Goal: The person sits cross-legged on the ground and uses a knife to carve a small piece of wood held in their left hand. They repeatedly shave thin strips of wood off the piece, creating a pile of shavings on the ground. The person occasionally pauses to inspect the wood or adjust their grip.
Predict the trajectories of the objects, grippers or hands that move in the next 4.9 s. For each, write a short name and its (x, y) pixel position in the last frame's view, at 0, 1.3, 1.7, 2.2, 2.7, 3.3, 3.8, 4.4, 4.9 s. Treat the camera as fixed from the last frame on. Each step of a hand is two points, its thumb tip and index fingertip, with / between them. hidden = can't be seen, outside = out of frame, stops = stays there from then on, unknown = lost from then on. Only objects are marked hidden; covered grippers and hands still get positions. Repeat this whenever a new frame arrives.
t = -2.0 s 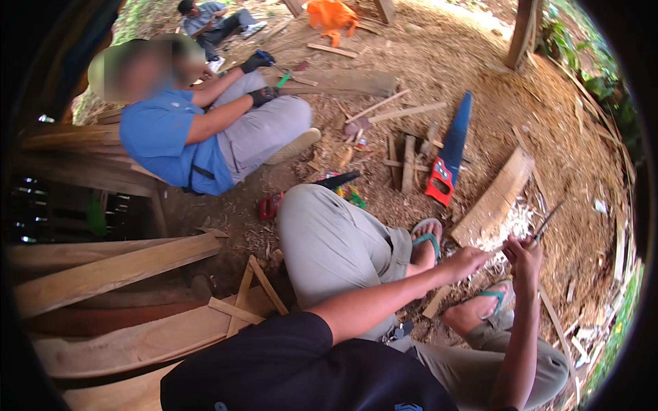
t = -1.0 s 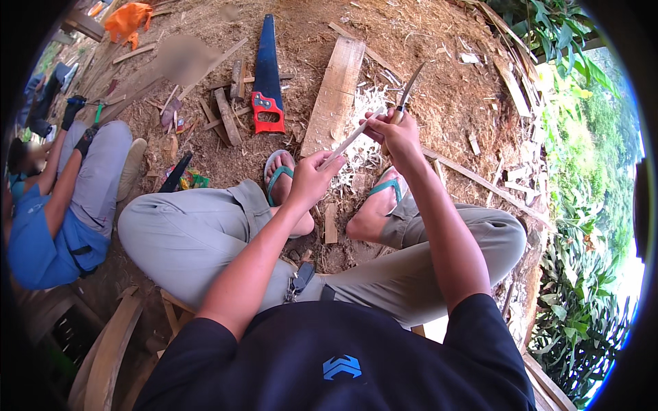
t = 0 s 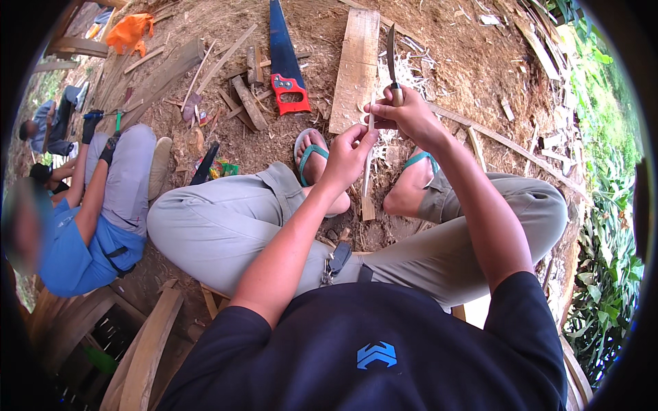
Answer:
carving knife with curved blade: (393, 75) (401, 72) (389, 88) (395, 78) (425, 68) (373, 119) (362, 138) (367, 123) (359, 141)
thin pale wooden stick: (369, 152) (365, 146) (352, 129) (333, 113) (374, 110) (342, 128) (344, 133) (343, 124) (340, 131)
left hand: (376, 132)/(374, 141) (375, 131)/(372, 136) (362, 123)/(357, 130) (325, 103)/(332, 111) (360, 124)/(364, 134) (340, 136)/(342, 147) (343, 139)/(346, 147) (342, 135)/(345, 142) (342, 140)/(344, 147)
right hand: (374, 105)/(388, 101) (377, 101)/(395, 98) (367, 114)/(386, 118) (377, 114)/(394, 106) (397, 84)/(415, 88) (381, 119)/(398, 132) (373, 141)/(392, 153) (379, 126)/(395, 140) (370, 147)/(387, 155)

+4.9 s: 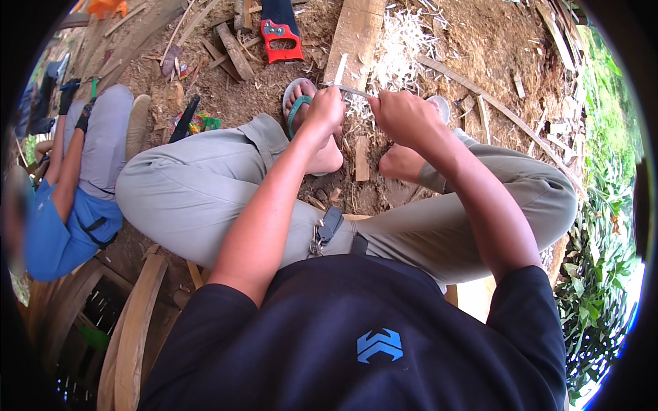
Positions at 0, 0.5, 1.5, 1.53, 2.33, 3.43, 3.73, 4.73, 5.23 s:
carving knife with curved blade: (360, 94) (364, 100) (372, 71) (369, 70) (372, 87) (352, 96) (348, 97) (361, 101) (371, 88)
thin pale wooden stick: (337, 82) (340, 88) (335, 87) (335, 86) (352, 102) (336, 89) (335, 91) (341, 92) (348, 98)
left hand: (339, 92)/(340, 100) (341, 98)/(342, 106) (336, 97)/(340, 102) (335, 95)/(338, 100) (350, 109)/(353, 116) (333, 100)/(336, 108) (334, 106)/(337, 113) (343, 102)/(345, 111) (343, 102)/(348, 113)
right hand: (371, 101)/(390, 112) (376, 115)/(391, 123) (381, 93)/(387, 98) (380, 92)/(387, 98) (380, 109)/(386, 111) (360, 104)/(377, 115) (358, 106)/(376, 116) (374, 113)/(390, 121) (378, 96)/(392, 111)

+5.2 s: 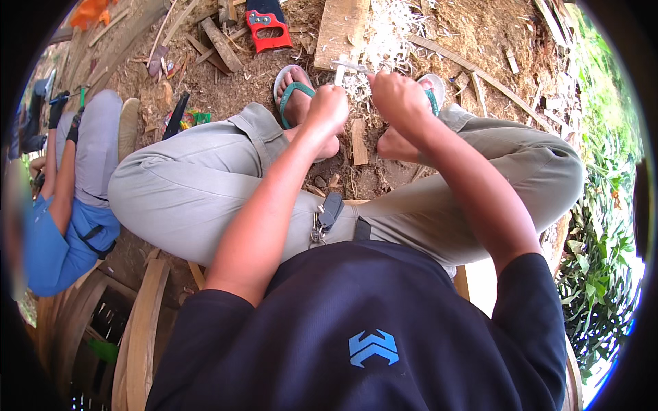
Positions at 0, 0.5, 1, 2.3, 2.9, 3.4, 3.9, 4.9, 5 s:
carving knife with curved blade: (361, 69) (348, 74) (342, 80) (348, 82) (357, 63) (355, 81) (358, 77) (360, 81) (355, 87)
left hand: (333, 85)/(340, 97) (325, 86)/(326, 93) (333, 85)/(333, 91) (333, 87)/(336, 96) (341, 92)/(343, 99) (339, 87)/(348, 100) (340, 90)/(341, 97) (327, 87)/(336, 92) (327, 87)/(335, 93)
right hand: (369, 76)/(385, 90) (360, 76)/(378, 89) (355, 89)/(372, 101) (361, 90)/(382, 100) (365, 70)/(381, 84) (368, 93)/(387, 103) (369, 85)/(386, 98) (373, 102)/(391, 108) (372, 104)/(388, 110)

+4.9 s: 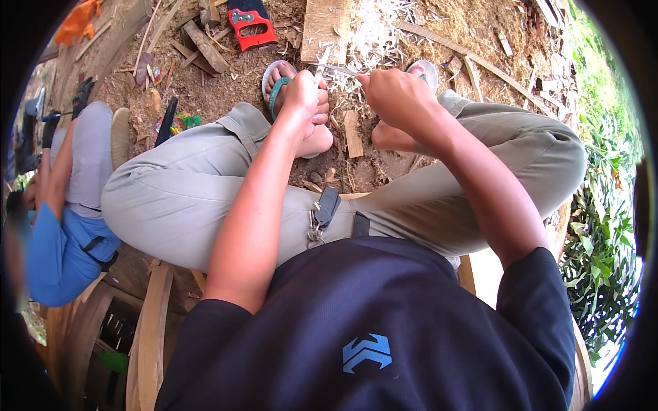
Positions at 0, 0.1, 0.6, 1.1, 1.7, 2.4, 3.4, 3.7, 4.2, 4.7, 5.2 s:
carving knife with curved blade: (349, 72) (344, 78) (339, 81) (332, 78) (330, 84) (327, 76) (333, 77) (342, 83) (337, 80) (343, 68) (337, 72)
thin pale wooden stick: (319, 72) (318, 71) (321, 71) (320, 70) (316, 73) (316, 67) (320, 70) (326, 71) (325, 69) (334, 65) (336, 64)
left hand: (316, 80)/(325, 85) (315, 80)/(324, 85) (320, 81)/(325, 89) (320, 81)/(326, 87) (314, 86)/(318, 91) (314, 78)/(320, 84) (320, 77)/(323, 86) (331, 81)/(332, 96) (330, 80)/(344, 93) (344, 73)/(350, 88) (346, 73)/(362, 91)
right hand: (363, 92)/(383, 97) (363, 95)/(380, 99) (348, 89)/(369, 100) (347, 92)/(363, 101) (353, 107)/(355, 104) (353, 108)/(351, 99) (345, 87)/(361, 98) (352, 94)/(368, 103) (356, 93)/(374, 99) (367, 73)/(385, 94) (365, 85)/(389, 92)

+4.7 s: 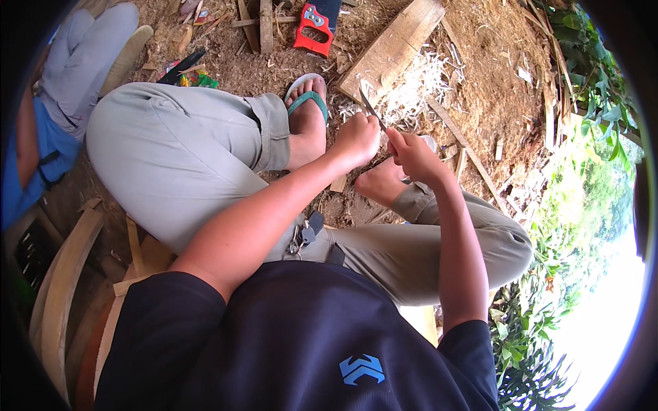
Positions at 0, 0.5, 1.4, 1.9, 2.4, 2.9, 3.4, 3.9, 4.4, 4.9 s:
carving knife with curved blade: (375, 115) (369, 115) (391, 116) (377, 119) (371, 113) (375, 79) (454, 79) (394, 76) (386, 73) (463, 63)
thin pale wooden stick: (366, 107) (370, 108) (380, 102) (366, 103) (361, 100) (369, 65) (361, 92) (374, 53) (373, 58) (382, 64)
left hand: (372, 119)/(366, 132) (375, 120)/(376, 141) (373, 122)/(371, 124) (361, 113)/(364, 127) (357, 108)/(357, 119) (364, 78)/(364, 88) (358, 96)/(357, 105) (368, 68)/(364, 81) (365, 70)/(362, 84) (373, 78)/(373, 91)
right hand: (393, 130)/(396, 153) (387, 139)/(400, 153) (403, 128)/(413, 142) (383, 133)/(394, 146) (377, 125)/(389, 139) (382, 93)/(391, 110) (450, 84)/(449, 102) (407, 91)/(413, 106) (396, 87)/(402, 105) (471, 82)/(469, 100)

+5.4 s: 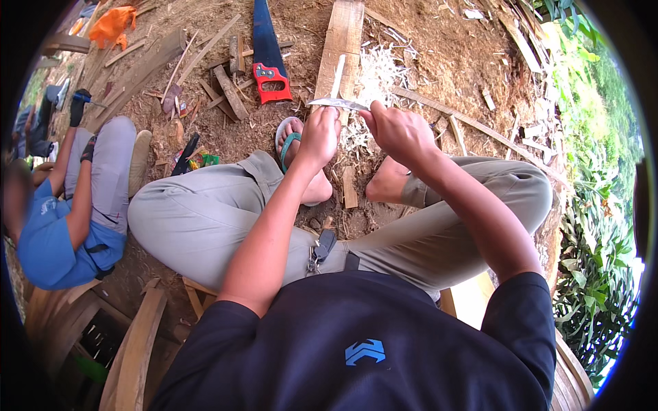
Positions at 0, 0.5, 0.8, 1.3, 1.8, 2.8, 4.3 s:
carving knife with curved blade: (353, 106) (437, 33) (361, 79) (366, 62) (375, 45) (531, 52) (417, 0)
thin pale wooden stick: (334, 92) (353, 111) (338, 85) (337, 85) (342, 76) outside (367, 28)
left hand: (332, 106)/(337, 119) (346, 123)/(350, 136) (335, 103)/(342, 114) (333, 99)/(337, 111) (338, 90)/(344, 104) outside outside
right hand: (364, 112)/(382, 120) (437, 47)/(444, 64) (379, 84)/(395, 97) (375, 70)/(391, 81) (395, 51)/(409, 65) (526, 56)/(526, 58) (410, 20)/(413, 17)

